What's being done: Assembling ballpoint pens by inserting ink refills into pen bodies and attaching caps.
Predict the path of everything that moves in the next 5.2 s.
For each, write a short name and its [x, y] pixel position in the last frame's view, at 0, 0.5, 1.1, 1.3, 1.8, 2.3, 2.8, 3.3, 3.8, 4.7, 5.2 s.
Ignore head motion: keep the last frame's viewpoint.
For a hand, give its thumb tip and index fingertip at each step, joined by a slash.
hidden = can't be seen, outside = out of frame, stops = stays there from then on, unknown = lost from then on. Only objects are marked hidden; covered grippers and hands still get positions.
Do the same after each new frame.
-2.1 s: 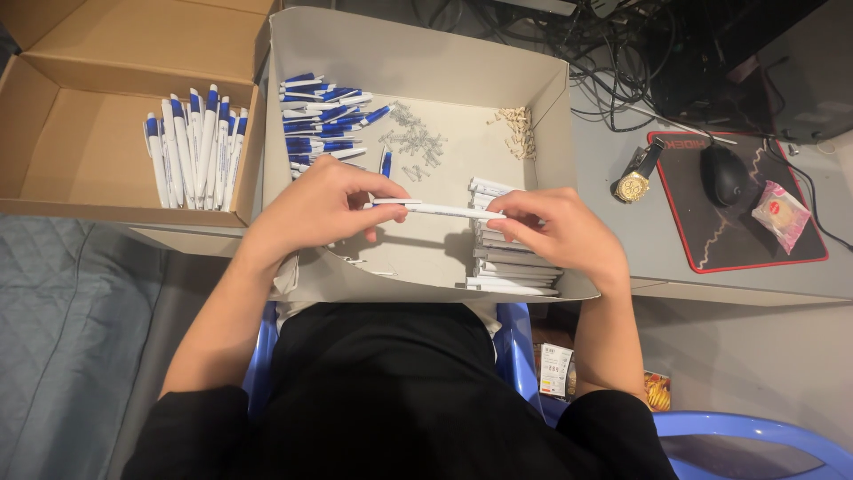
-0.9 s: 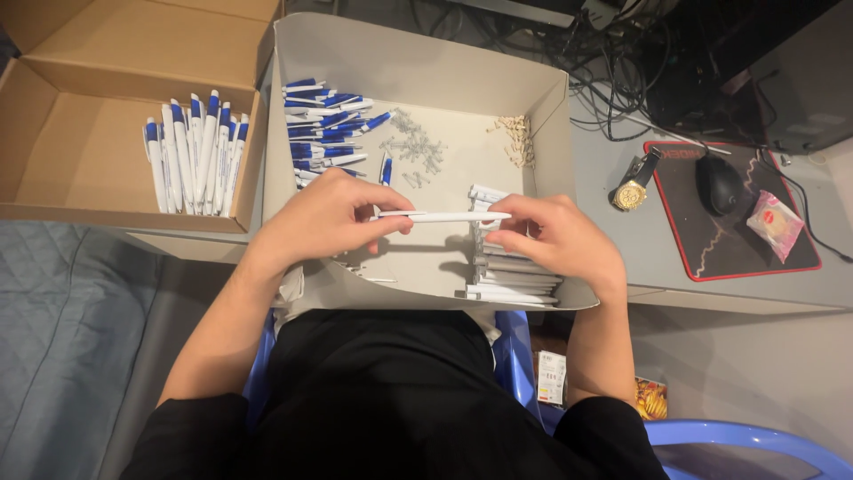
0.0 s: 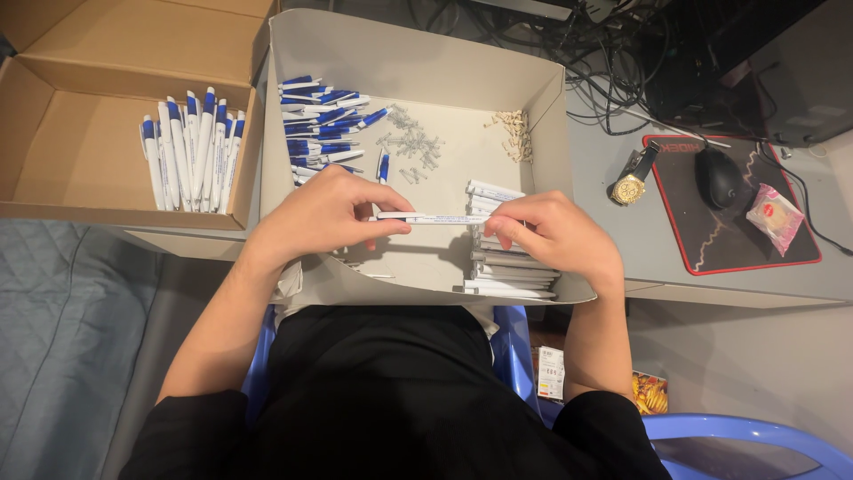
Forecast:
right hand: [487, 217]/[498, 245] [492, 231]/[484, 214] [494, 226]/[482, 224] [493, 223]/[483, 229] [491, 227]/[486, 221] [490, 228]/[485, 234] [488, 229]/[483, 221] [492, 228]/[486, 223] [490, 231]/[483, 227] [487, 223]/[490, 243] [493, 229]/[485, 228]

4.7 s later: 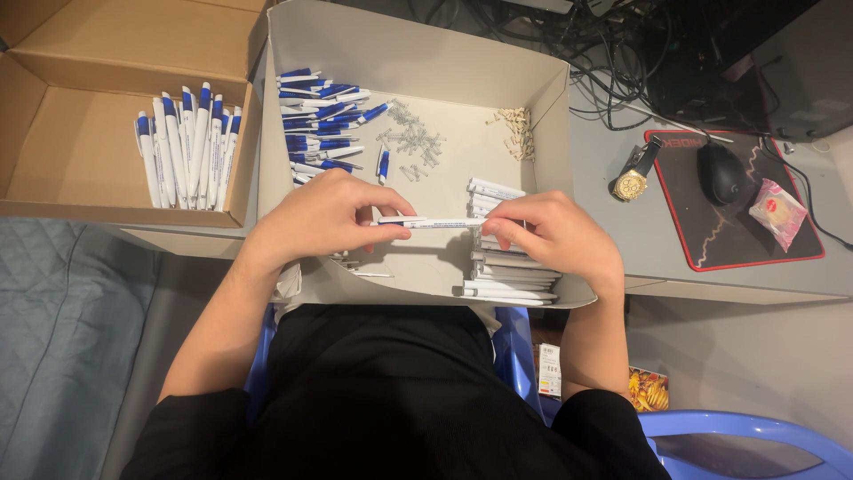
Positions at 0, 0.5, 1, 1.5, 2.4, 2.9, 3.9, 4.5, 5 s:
left hand: [404, 233]/[410, 224] [400, 220]/[412, 227] [401, 230]/[410, 224] [405, 233]/[410, 224] [406, 235]/[410, 219] [409, 232]/[415, 212] [404, 228]/[418, 192] [405, 232]/[412, 210] [405, 226]/[408, 210]
right hand: [488, 220]/[491, 240] [494, 226]/[486, 225] [491, 223]/[489, 236] [487, 222]/[495, 245] [489, 218]/[502, 250] [495, 220]/[473, 202] [491, 224]/[472, 214] [489, 225]/[475, 235] [486, 219]/[494, 247]

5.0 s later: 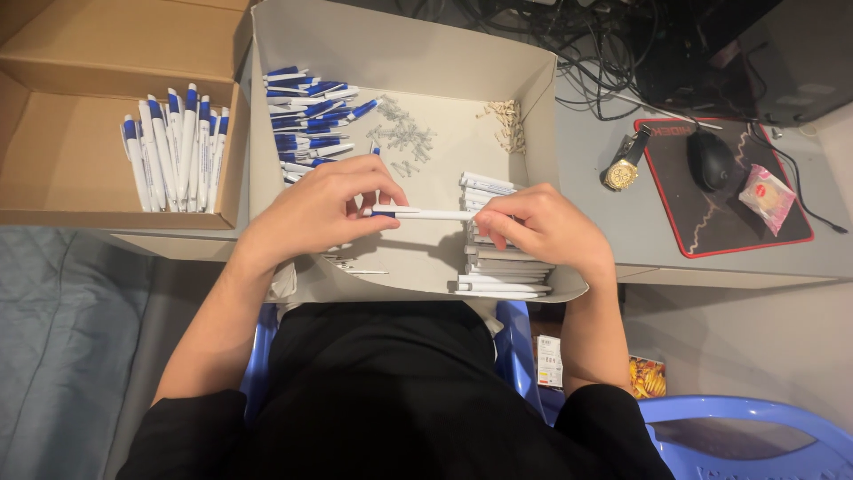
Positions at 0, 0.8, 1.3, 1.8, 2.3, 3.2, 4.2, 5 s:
white pen with blue cap: [429, 213] [429, 211] [402, 175] [198, 78] [170, 96] hidden hidden hidden
left hand: [399, 223]/[401, 206] [400, 215]/[410, 206] [389, 187]/[387, 161] [187, 6]/outside [187, 70]/[172, 35] [225, 122]/[206, 94] [351, 245]/[347, 239] [343, 269]/[341, 265]

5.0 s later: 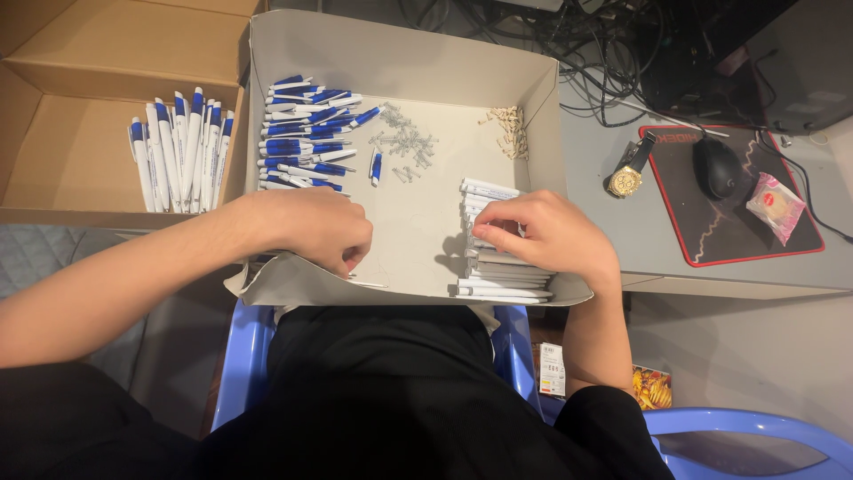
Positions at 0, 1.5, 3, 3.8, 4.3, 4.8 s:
thin white ink refill: [360, 280] [456, 186] [457, 195] [458, 196] [467, 180] [464, 181]
small metal spring: hidden hidden hidden [425, 150] [438, 138] [441, 157]
left hand: [340, 272]/[337, 268] [450, 185]/[453, 179] [392, 172]/[396, 173] [403, 164]/[406, 162] [420, 128]/[420, 132] [423, 138]/[425, 148]
right hand: [482, 225]/[480, 237] [482, 226]/[468, 219] [488, 220]/[486, 231] [490, 219]/[488, 234] [490, 208]/[478, 214] [490, 209]/[474, 214]

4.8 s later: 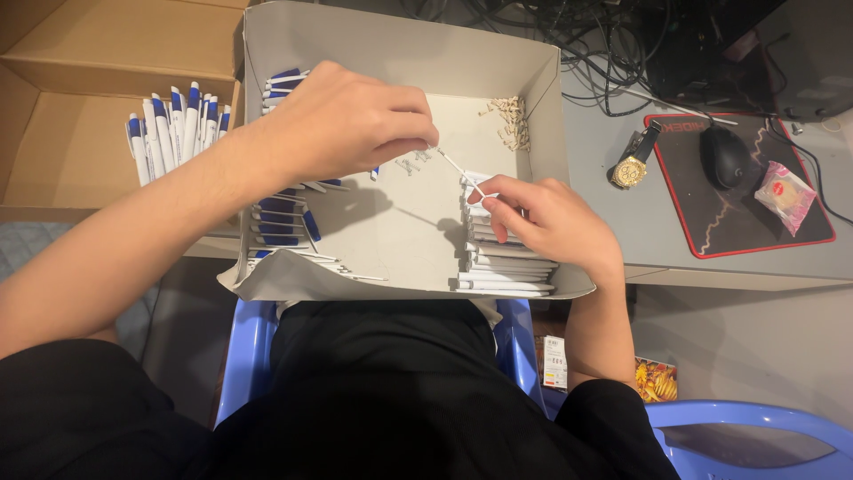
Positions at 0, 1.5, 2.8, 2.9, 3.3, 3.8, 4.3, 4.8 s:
thin white ink refill: [462, 173] [479, 164] [473, 168] stops
small metal spring: [439, 149] [467, 142] [460, 148] [460, 148] [461, 147] [463, 143] [463, 143] [455, 148]
white pen barrel: [488, 177] [488, 177] [495, 172] [495, 172] [500, 163] [471, 95] [390, 77] [424, 120]
left hand: [419, 130]/[422, 140] [450, 162]/[452, 155] [459, 174]/[468, 169] [461, 174]/[470, 167] [464, 162]/[471, 156] [471, 101]/[470, 103] [442, 114]/[437, 113] [453, 142]/[446, 139]
right hand: [489, 202]/[473, 207] [497, 194]/[491, 205] [496, 197]/[480, 202] [498, 198]/[479, 204] [496, 197]/[480, 202] [496, 195]/[488, 206] [498, 197]/[483, 205] [497, 198]/[477, 203]

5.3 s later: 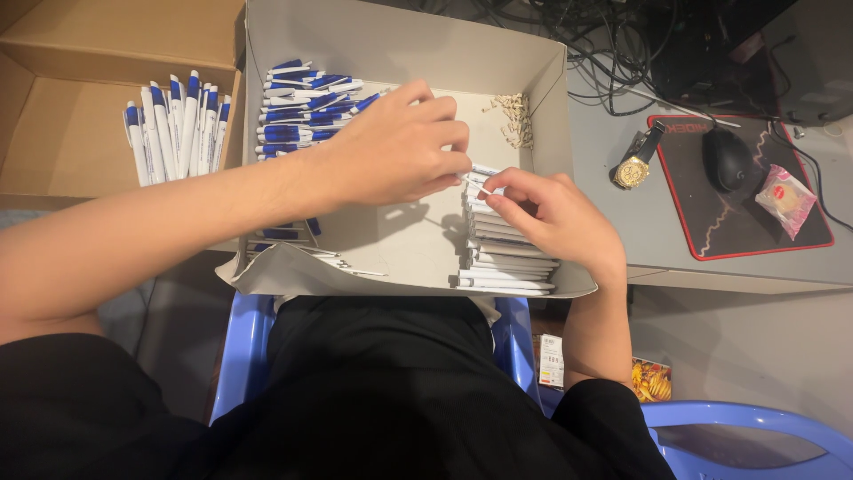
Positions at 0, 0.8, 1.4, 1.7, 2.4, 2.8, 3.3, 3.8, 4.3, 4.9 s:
white pen barrel: [450, 157] [432, 176] [423, 194] [423, 196] [422, 199] [423, 199] [422, 197] [430, 190] stops
small beige clicker piece: hidden hidden hidden hidden hidden [485, 109] [483, 88] [455, 171] [453, 179] [447, 186]
left hand: [461, 172]/[445, 167] [446, 181]/[438, 173] [431, 180]/[427, 176] [435, 178]/[415, 171] [414, 173]/[425, 177] [408, 167]/[425, 178] [421, 173]/[410, 184] [438, 195]/[430, 194] [434, 193]/[440, 195] [439, 195]/[443, 192]
right hand: [491, 201]/[488, 204] [495, 202]/[483, 206] [499, 139]/[489, 138] [503, 105]/[494, 115] [497, 105]/[496, 110] [500, 107]/[497, 114] [496, 89]/[501, 92] [473, 172]/[460, 178] [464, 181]/[446, 190] [457, 185]/[468, 201]

